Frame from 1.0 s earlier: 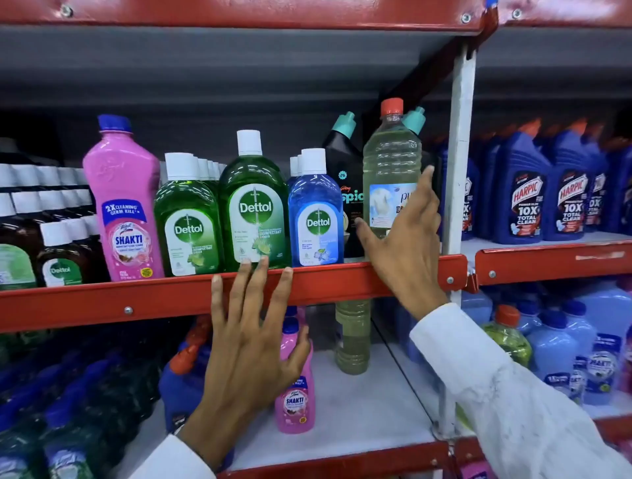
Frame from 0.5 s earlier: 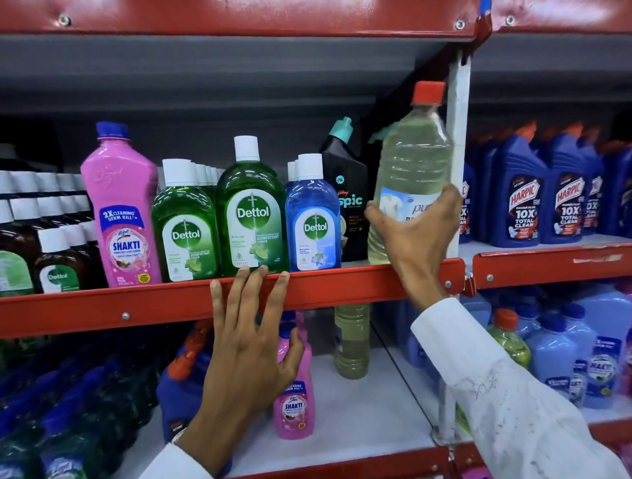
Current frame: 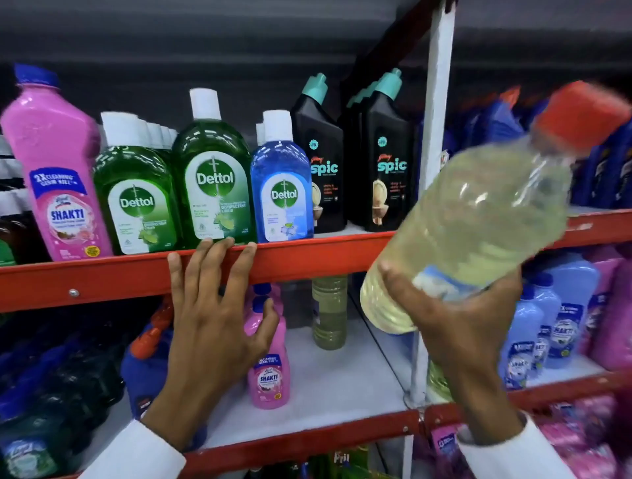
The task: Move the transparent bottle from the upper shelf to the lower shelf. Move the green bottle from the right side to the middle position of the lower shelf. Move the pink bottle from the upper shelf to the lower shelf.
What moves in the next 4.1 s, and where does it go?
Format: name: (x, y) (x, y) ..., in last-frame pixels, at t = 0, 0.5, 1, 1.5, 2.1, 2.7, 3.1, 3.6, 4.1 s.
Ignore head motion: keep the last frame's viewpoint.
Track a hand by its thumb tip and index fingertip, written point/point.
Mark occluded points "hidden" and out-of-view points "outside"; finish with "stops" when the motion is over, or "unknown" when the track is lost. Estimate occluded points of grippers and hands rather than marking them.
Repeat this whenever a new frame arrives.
pale transparent bottle with red cap: (482, 217) (357, 342) (336, 325) (328, 315) stops
yellow-green clear bottle with red cap: (438, 379) (438, 379) (438, 379) (438, 379) (463, 335) (456, 329) (342, 343) (345, 350) (347, 347)
left hand: (267, 297)/(245, 244) (257, 295)/(241, 245) (251, 294)/(243, 244) (270, 299)/(242, 246) (274, 296)/(241, 246) (280, 296)/(249, 244) (254, 308)/(231, 242) (268, 312)/(245, 243) (151, 306)/(120, 263)
right hand: (389, 266)/(464, 219) (327, 370)/(362, 334) (312, 340)/(346, 316) (370, 347)/(388, 323) (432, 342)/(480, 332) (404, 353)/(465, 317) (316, 359)/(353, 326) (319, 370)/(360, 331) (212, 275)/(228, 203)

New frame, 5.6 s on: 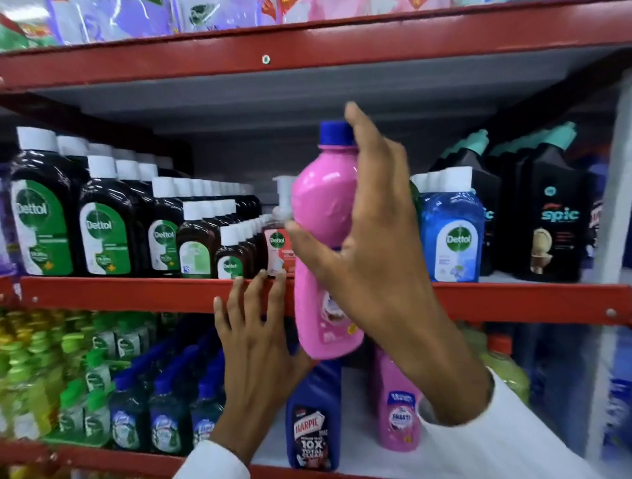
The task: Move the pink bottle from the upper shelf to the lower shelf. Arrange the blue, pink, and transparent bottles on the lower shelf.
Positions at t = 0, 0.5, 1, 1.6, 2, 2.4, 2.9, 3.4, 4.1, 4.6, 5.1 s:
yellow-green clear bottle with red cap: (505, 380) (505, 380) (505, 380) (505, 380) (505, 380) (505, 380) (505, 380) (505, 380) (505, 380) (496, 406) (500, 407)
pink Shakti bottle with blue cap: (328, 242) (418, 396) (403, 409) (406, 408) stops
left hand: (317, 333)/(277, 278) (313, 325)/(291, 277) (311, 327)/(291, 279) (283, 428)/(277, 401) (307, 457)/(298, 422) (309, 457)/(291, 419) (406, 460)/(383, 429) (409, 459)/(390, 435) (420, 466)/(390, 446) (493, 464)/(460, 421) (497, 463)/(470, 432)
right hand: (292, 232)/(351, 112) (392, 384)/(436, 331) (383, 398)/(412, 349) (357, 450)/(348, 410) (335, 462)/(331, 433) (334, 467)/(336, 432) (435, 473)/(428, 435) (427, 463)/(424, 439) outside/(461, 466) (529, 472)/(507, 429) (527, 473)/(506, 431)

